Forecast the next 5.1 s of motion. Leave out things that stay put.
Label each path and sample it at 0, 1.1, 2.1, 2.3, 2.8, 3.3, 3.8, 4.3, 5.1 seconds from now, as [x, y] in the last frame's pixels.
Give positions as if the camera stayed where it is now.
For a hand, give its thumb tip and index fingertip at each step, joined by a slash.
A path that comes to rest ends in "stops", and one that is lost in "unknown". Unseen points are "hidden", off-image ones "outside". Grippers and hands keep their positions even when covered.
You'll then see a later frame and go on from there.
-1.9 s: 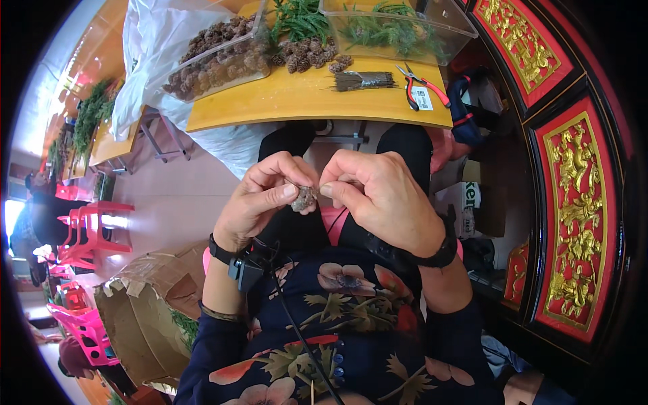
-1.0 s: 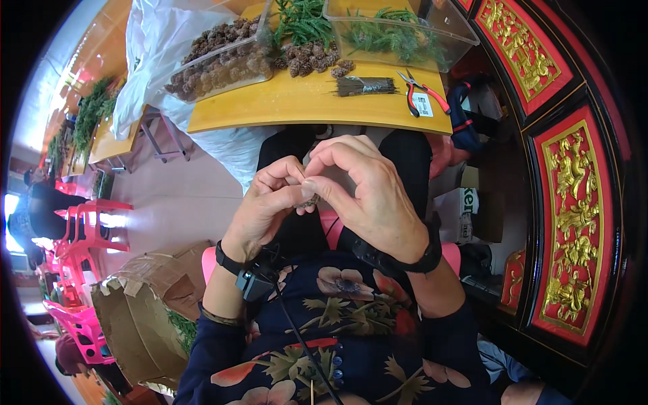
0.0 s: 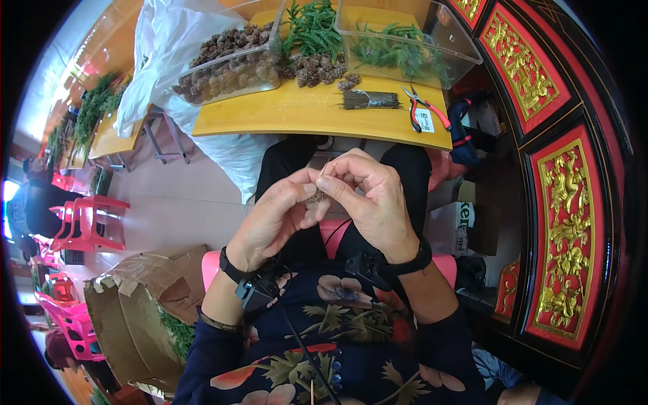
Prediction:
small brown pine cone with wire: [314, 196] [305, 201] [301, 186] [286, 187] [296, 186] [306, 185] [318, 178] [347, 161] [309, 141]
left hand: [316, 185]/[320, 181] [306, 191]/[318, 203] [306, 191]/[299, 182] [296, 187]/[298, 187] [301, 189]/[308, 201] [317, 191]/[311, 189] [332, 181]/[324, 179] [322, 63]/[318, 71] [285, 16]/[267, 12]
right hand: [322, 181]/[325, 181] [326, 195]/[319, 186] [323, 190]/[319, 180] [327, 176]/[320, 155] [330, 194]/[317, 185] [322, 179]/[325, 163] [335, 164]/[329, 165] [364, 150]/[358, 151] [323, 124]/[320, 132]

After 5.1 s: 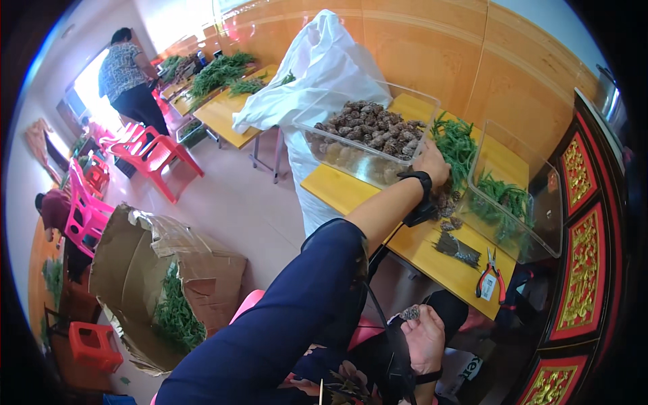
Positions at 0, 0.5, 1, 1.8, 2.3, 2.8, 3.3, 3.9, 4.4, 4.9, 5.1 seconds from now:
small brown pine cone with wire: [410, 313] [414, 326] [425, 337] [429, 367] [416, 360] [414, 364] [419, 361] [450, 357] [405, 368] [414, 352] [407, 350]
green artificial pine sprig: hidden hidden [440, 256] [419, 326] [423, 328] [426, 336] [422, 337] [426, 327] [409, 344] [427, 333] [421, 331]
left hand: [442, 167]/[430, 150] [460, 173]/[454, 166] [431, 252]/[438, 253] [405, 319]/[408, 313] [402, 319]/[404, 318] [402, 326]/[409, 326] [409, 329]/[409, 327] [407, 324]/[412, 320] [405, 344]/[416, 325] [404, 332]/[412, 322] [406, 334]/[412, 327]
right hand: [425, 307]/[420, 311] [427, 320]/[422, 322] [442, 333]/[435, 330] [441, 365]/[443, 364] [424, 359]/[428, 356] [421, 363]/[426, 359] [428, 358]/[429, 357] [467, 353]/[462, 343] [415, 361]/[419, 361] [423, 351]/[424, 348] [416, 348]/[416, 345]

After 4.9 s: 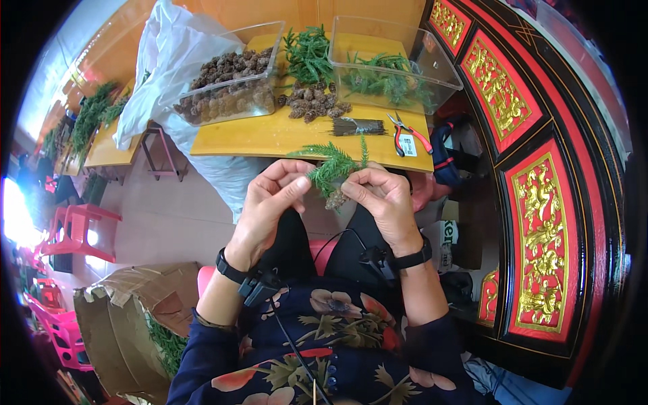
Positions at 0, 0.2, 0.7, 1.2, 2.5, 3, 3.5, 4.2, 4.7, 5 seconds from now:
small brown pine cone with wire: [336, 198] [330, 203] [329, 213] [332, 201] [330, 204] [335, 204] [341, 211] [338, 215] [335, 214] hidden
green artificial pine sprig: [332, 167] [327, 171] [317, 190] [326, 177] [317, 176] [321, 189] [325, 190] [321, 187] [331, 184] [334, 191]
left hand: [301, 175]/[308, 166] [310, 182]/[312, 171] [306, 179]/[305, 161] [307, 181]/[309, 170] [303, 184]/[304, 162] [304, 177]/[294, 153] [313, 180]/[304, 161] [310, 192]/[306, 169] [321, 196]/[315, 175] [328, 192]/[328, 187]
right hand: [344, 191]/[345, 189] [337, 194]/[337, 193] [336, 204]/[339, 200] [341, 191]/[341, 191] [334, 193]/[338, 191] [339, 193]/[342, 191] [343, 199]/[346, 198] [339, 203]/[344, 202] [340, 200]/[345, 199] [340, 195]/[347, 193]

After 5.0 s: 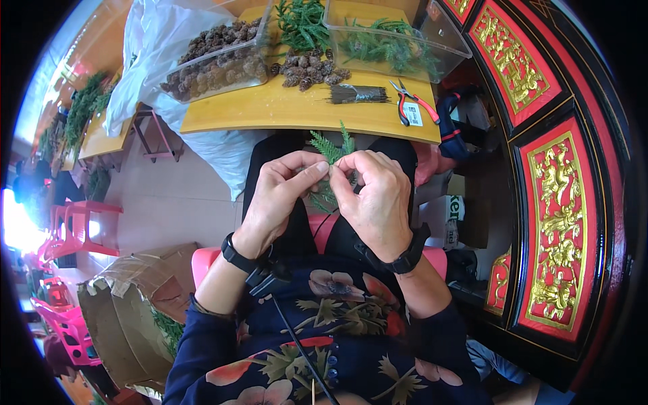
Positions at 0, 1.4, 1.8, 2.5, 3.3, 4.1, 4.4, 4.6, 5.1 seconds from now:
small brown pine cone with wire: hidden [313, 185] [325, 186] [319, 191] [327, 191] [336, 204] [325, 200] [318, 198] [300, 192]
green artificial pine sprig: [330, 166] [308, 154] [326, 166] [322, 172] [336, 194] [344, 209] [327, 194] [322, 191] [311, 197]
left hand: [322, 168]/[324, 162] [310, 170]/[304, 165] [320, 178]/[319, 169] [317, 176]/[316, 168] [327, 175]/[331, 170] [346, 187]/[347, 186] [327, 179]/[327, 172] [322, 170]/[322, 170] [306, 168]/[310, 172]
right hand: [337, 172]/[346, 168] [313, 180]/[330, 152] [334, 171]/[336, 145] [329, 168]/[329, 150] [346, 157]/[345, 151] [355, 178]/[359, 171] [352, 151]/[357, 146] [398, 104]/[420, 95] [401, 118]/[417, 106]

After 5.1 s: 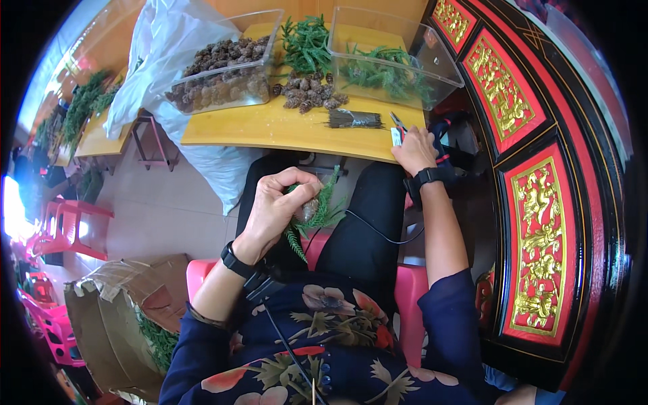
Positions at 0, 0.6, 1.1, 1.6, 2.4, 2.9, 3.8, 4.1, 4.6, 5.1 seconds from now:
small brown pine cone with wire: [308, 209] [285, 220] [280, 223] [283, 224] [298, 213] [306, 204] [304, 215] [303, 213] [306, 210] [307, 206]
green artificial pine sprig: [317, 214] [296, 234] [290, 238] [293, 239] [309, 223] [310, 207] [317, 217] [314, 218] [315, 217] [320, 210]
red and black needle-nose pliers: [403, 132] [343, 184] [335, 202] [337, 206] [347, 190] [347, 193] [351, 193] [347, 199] [345, 196] [353, 188]
left hand: [314, 188]/[317, 192] [289, 199]/[296, 204] [285, 209]/[301, 213] [294, 204]/[309, 206] [311, 191]/[313, 189] [315, 188]/[314, 184] [314, 189]/[318, 191] [307, 189]/[311, 190] [309, 189]/[313, 190] [315, 180]/[318, 180]
right hand: [396, 145]/[411, 134] [338, 200]/[341, 166] [342, 213]/[331, 190] [341, 211]/[336, 192] [353, 200]/[345, 180] [353, 209]/[348, 191] [355, 206]/[349, 194] [350, 211]/[345, 202] [350, 208]/[345, 196] [359, 197]/[354, 180]

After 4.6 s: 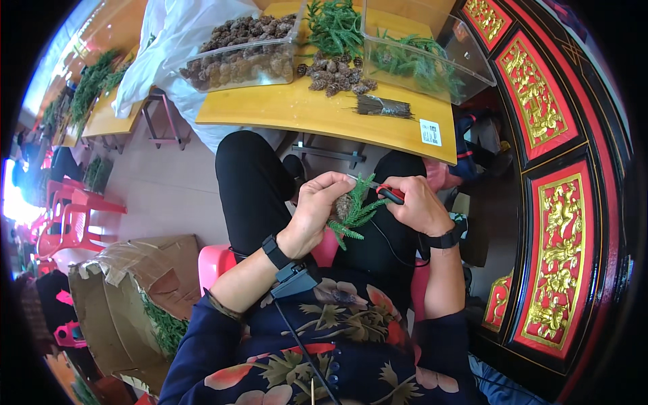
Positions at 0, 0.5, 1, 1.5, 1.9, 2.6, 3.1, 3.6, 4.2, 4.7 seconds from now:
small brown pine cone with wire: [343, 206] [349, 203] [339, 217] [340, 200] [342, 191] [350, 190] [341, 188] [308, 172] [299, 171] [309, 177]
green artificial pine sprig: [353, 214] [364, 208] [348, 232] [348, 201] [348, 191] [357, 195] [349, 194] [316, 183] [312, 178] [321, 182]
red and black needle-nose pliers: [383, 190] [396, 183] [395, 198] [405, 182] [380, 186] [383, 185] [375, 184] [342, 158] [345, 164] [352, 169]
left hand: [348, 182]/[352, 184] [360, 175]/[363, 175] [363, 201]/[371, 198] [351, 173]/[352, 171] [346, 166]/[347, 163] [353, 169]/[356, 165] [343, 167]/[348, 163] [311, 152]/[319, 153] [300, 148]/[306, 145] [311, 152]/[315, 153]
right hand: [389, 205]/[384, 192] [402, 195]/[399, 176] [398, 194]/[397, 176] [402, 198]/[404, 188] [381, 198]/[387, 192] [381, 197]/[389, 192] [372, 197]/[379, 191] [370, 164]/[366, 142] [357, 188]/[346, 165] [358, 195]/[350, 170]

